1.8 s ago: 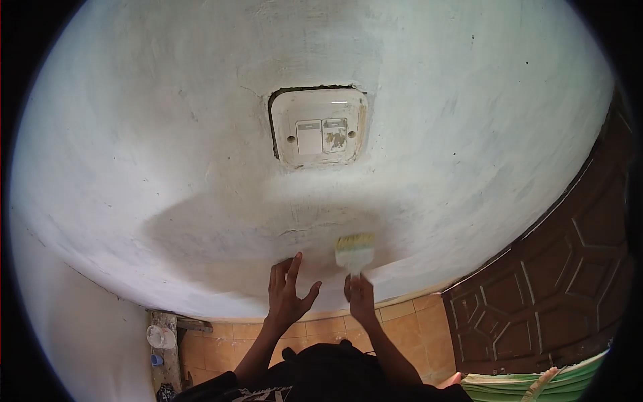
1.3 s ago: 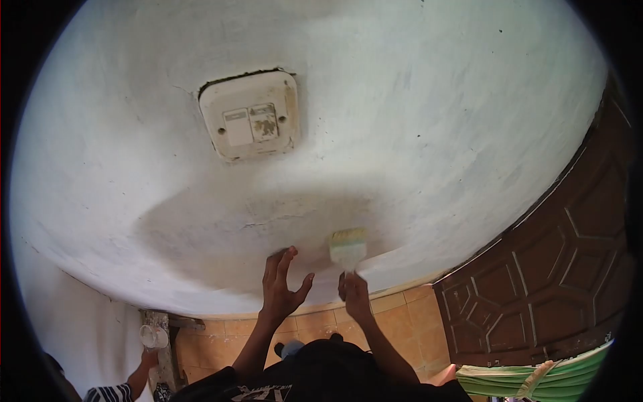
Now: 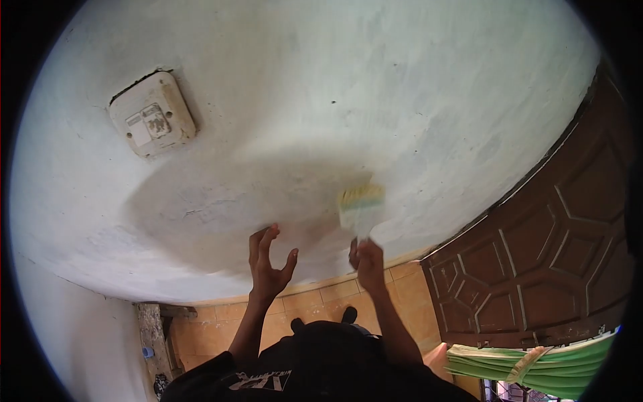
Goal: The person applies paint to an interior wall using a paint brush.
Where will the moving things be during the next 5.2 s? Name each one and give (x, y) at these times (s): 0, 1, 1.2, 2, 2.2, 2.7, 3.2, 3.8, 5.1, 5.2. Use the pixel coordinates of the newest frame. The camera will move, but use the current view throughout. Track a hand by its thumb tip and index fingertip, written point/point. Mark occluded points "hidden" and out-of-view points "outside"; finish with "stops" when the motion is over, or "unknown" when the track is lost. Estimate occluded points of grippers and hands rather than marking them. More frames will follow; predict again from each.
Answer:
wide paint brush: (362, 214) (362, 226) (386, 183) (377, 220) (400, 204) (402, 209) (402, 210) (411, 197) (408, 195) (391, 217)
left hand: (294, 251)/(276, 227) (336, 242)/(322, 208) (337, 245)/(324, 211) (350, 236)/(339, 209) (354, 227)/(344, 200) (361, 226)/(346, 195) (367, 229)/(351, 195) (368, 233)/(355, 199) (372, 236)/(360, 201) (372, 236)/(360, 201)
right hand: (361, 238)/(355, 253) (367, 247)/(357, 256) (383, 211)/(369, 217) (383, 236)/(376, 243) (405, 221)/(394, 230) (407, 231)/(395, 238) (408, 233)/(397, 242) (394, 224)/(404, 232) (394, 211)/(395, 225) (382, 234)/(385, 247)

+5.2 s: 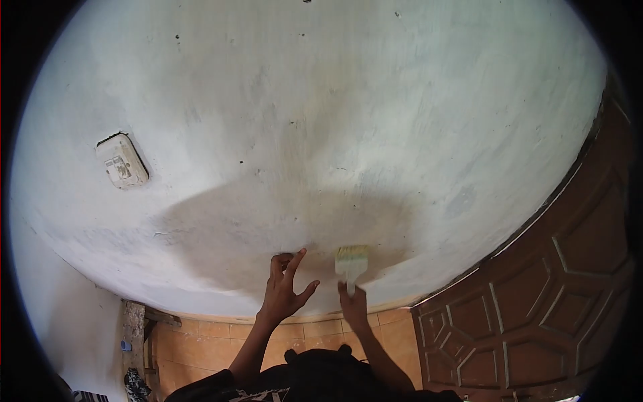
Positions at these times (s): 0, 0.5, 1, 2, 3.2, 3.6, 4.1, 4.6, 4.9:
wide paint brush: (352, 266) (351, 264) (354, 239) (375, 226) (357, 254) (375, 231) (365, 234) (360, 237) (353, 264)
right hand: (339, 282)/(342, 295) (339, 281)/(341, 292) (355, 261)/(344, 266) (373, 254)/(363, 266) (355, 272)/(347, 279) (371, 255)/(359, 267) (359, 256)/(350, 267) (358, 260)/(346, 269) (353, 282)/(341, 287)

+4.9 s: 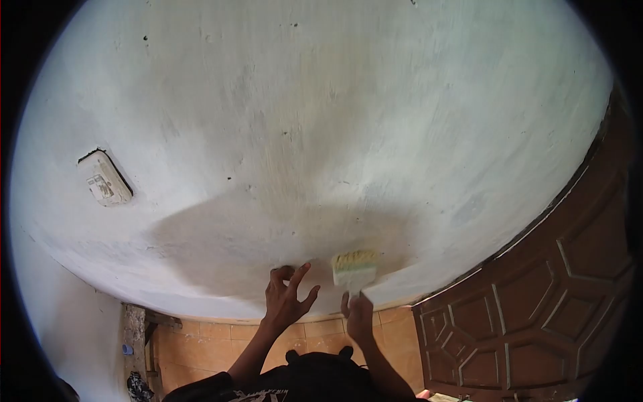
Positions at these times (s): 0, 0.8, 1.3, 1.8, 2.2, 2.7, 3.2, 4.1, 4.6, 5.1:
wide paint brush: (355, 274) (352, 259) (359, 248) (359, 244) (346, 273) (357, 272) (356, 273) (349, 274) (364, 267) (375, 262)
left hand: (315, 288)/(306, 264) (316, 292)/(301, 270) (305, 289)/(273, 255) (308, 290)/(282, 257) stops
right hand: (355, 293)/(343, 298) (349, 279)/(338, 286) (357, 268)/(347, 281) (357, 269)/(347, 282) (348, 292)/(339, 301) (356, 293)/(348, 304) (356, 294)/(350, 306) (352, 294)/(346, 306) (361, 286)/(356, 298) (371, 280)/(365, 292)

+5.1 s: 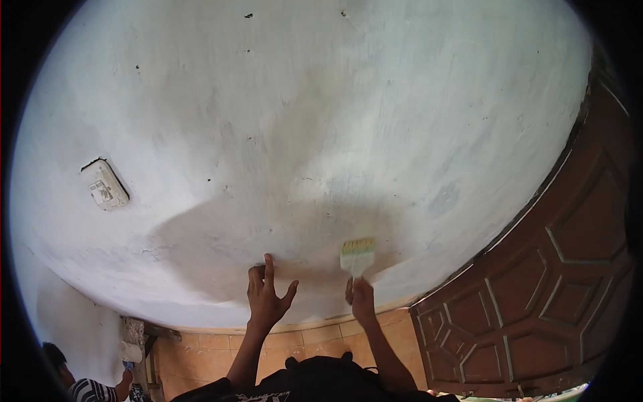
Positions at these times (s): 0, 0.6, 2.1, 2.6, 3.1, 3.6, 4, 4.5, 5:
wide paint brush: (358, 259) (364, 266) (411, 228) (421, 219) (417, 226) (430, 220) (437, 206) (443, 209) (436, 213)
left hand: (294, 283)/(266, 253) (294, 283)/(264, 252) (341, 275)/(327, 246) (362, 275)/(345, 241) (362, 277)/(350, 243) stops
right hand: (355, 278)/(350, 290) (364, 283)/(359, 295) (410, 250)/(401, 263) (421, 242)/(411, 256) (419, 247)/(412, 262) (429, 245)/(419, 256) (438, 232)/(423, 240) (442, 234)/(427, 245) (438, 237)/(423, 252)

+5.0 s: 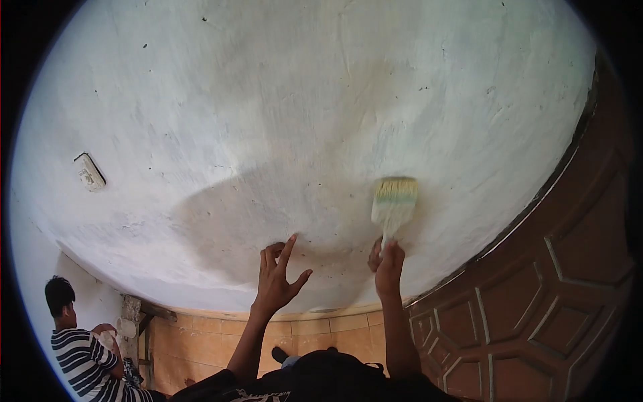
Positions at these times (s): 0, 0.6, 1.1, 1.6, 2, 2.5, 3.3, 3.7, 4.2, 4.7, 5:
wide paint brush: (393, 209) (396, 201) (394, 202) (387, 203) (379, 242) (366, 247) (358, 219) (363, 210) (350, 223) (351, 230) (337, 248)
left hand: (308, 271)/(293, 235) (309, 272)/(294, 236) (309, 271)/(295, 236) (310, 270)/(296, 235) (310, 270)/(295, 236) (310, 269)/(296, 236) (310, 271)/(295, 237) (307, 273)/(290, 237) (271, 272)/(248, 236) (274, 274)/(254, 235) (274, 274)/(255, 236)
right hand: (391, 236)/(376, 251) (396, 233)/(379, 244) (388, 239)/(375, 248) (369, 233)/(370, 246) (361, 258)/(362, 269) (358, 272)/(356, 282) (362, 244)/(347, 248) (357, 243)/(345, 249) (349, 249)/(340, 253) (342, 255)/(332, 267) (333, 271)/(327, 283)

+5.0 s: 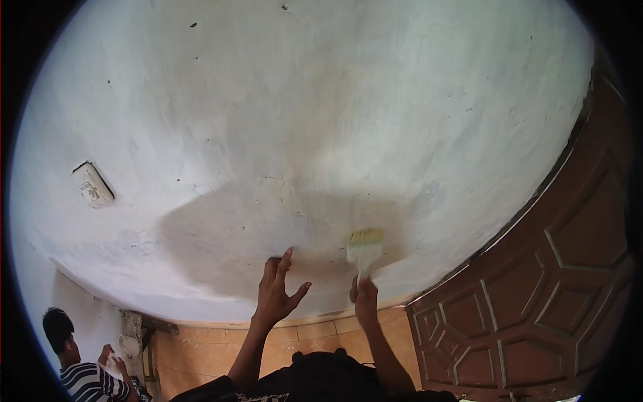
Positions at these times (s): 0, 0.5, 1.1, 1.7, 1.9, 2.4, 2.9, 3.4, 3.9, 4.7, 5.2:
wide paint brush: (364, 252) (357, 249) (352, 264) (349, 258) (349, 224) (352, 227) (357, 229) (358, 257) (371, 254) (366, 253) (390, 242)
left hand: (308, 284)/(290, 247) (306, 286)/(289, 250) (274, 265)/(257, 247) (286, 262)/(263, 239) (285, 264)/(262, 240) (285, 262)/(265, 239) (285, 261)/(262, 239) (288, 264)/(259, 240) (299, 274)/(271, 246) (330, 273)/(309, 243) (336, 270)/(319, 243)
right hand: (362, 275)/(355, 288) (354, 273)/(347, 285) (352, 287)/(343, 295) (343, 285)/(334, 294) (341, 256)/(329, 259) (346, 262)/(333, 263) (350, 262)/(338, 261) (355, 273)/(346, 281) (362, 276)/(355, 285) (367, 273)/(359, 280) (389, 264)/(381, 273)

